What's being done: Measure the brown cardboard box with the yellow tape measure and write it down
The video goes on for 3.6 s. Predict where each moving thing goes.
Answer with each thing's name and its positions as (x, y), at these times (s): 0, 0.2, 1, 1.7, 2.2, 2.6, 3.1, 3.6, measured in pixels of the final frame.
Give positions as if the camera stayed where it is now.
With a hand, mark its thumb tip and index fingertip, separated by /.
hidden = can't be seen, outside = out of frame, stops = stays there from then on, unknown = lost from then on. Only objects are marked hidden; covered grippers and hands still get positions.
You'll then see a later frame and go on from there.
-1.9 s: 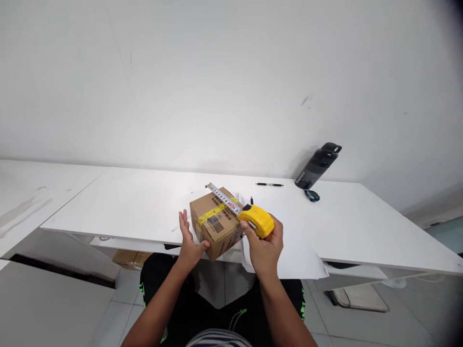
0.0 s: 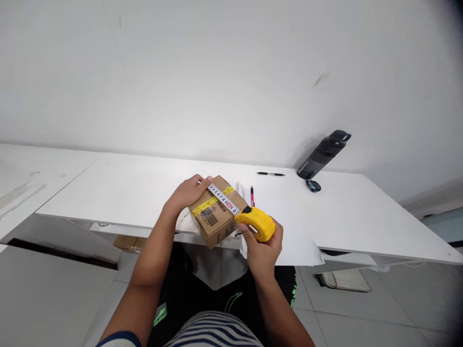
brown cardboard box: (218, 211) (209, 212) (202, 213) (197, 214) stops
yellow tape measure: (257, 223) (263, 211) (222, 203) (230, 202) (245, 209) (242, 209) (242, 210) (241, 217)
left hand: (212, 178)/(205, 189) (196, 182)/(196, 196) unknown
right hand: (243, 223)/(262, 216) (251, 215)/(263, 204) (213, 212)/(219, 197) (221, 210)/(227, 197) (237, 216)/(244, 204) (232, 216)/(241, 203) (251, 222)/(251, 197) (236, 227)/(240, 214)

